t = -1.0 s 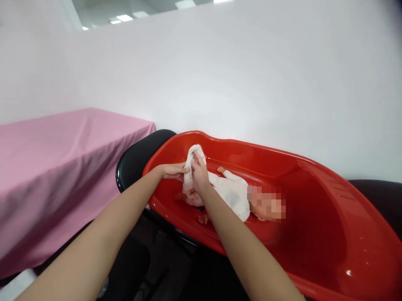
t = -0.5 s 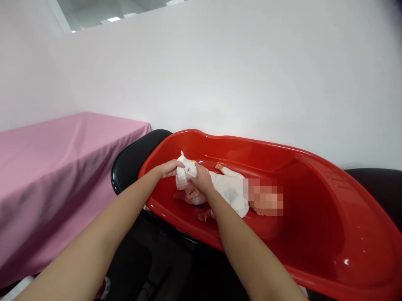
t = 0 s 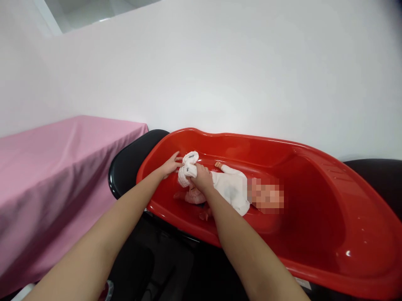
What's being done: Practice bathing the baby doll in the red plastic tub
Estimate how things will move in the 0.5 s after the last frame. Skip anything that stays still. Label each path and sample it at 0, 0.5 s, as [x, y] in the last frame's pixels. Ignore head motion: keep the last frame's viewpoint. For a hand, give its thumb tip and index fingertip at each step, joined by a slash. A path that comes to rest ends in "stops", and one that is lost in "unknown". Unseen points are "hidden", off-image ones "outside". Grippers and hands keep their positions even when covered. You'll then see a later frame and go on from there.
left hand: [183, 163]/[180, 151] [196, 168]/[195, 160]

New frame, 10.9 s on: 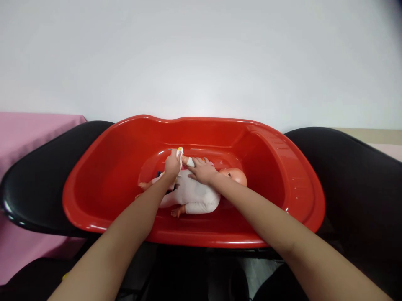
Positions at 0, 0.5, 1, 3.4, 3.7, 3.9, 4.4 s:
right hand: [188, 176]/[187, 168] [189, 176]/[188, 169] [189, 176]/[189, 168] [189, 175]/[187, 169] [189, 175]/[188, 169] [189, 172]/[189, 168] [211, 147]/[208, 149]

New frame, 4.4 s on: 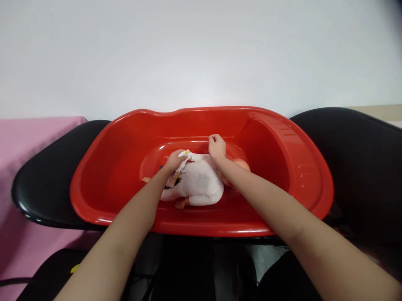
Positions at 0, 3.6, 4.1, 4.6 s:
white washcloth with yellow animal print: [183, 161] [192, 159] stops
left hand: [189, 156]/[188, 155] [198, 163]/[196, 155] [194, 159]/[190, 160] [192, 161]/[190, 160]
right hand: [211, 138]/[208, 141] [197, 158]/[201, 160] [197, 162]/[200, 160] [195, 162]/[201, 158]

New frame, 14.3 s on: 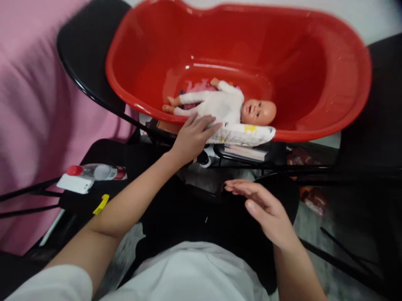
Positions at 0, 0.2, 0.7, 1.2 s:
left hand: [208, 133]/[220, 127] [212, 145]/[220, 144] outside/[164, 285] outside/[172, 277]
right hand: [243, 202]/[231, 191] [224, 283]/[192, 253] outside outside

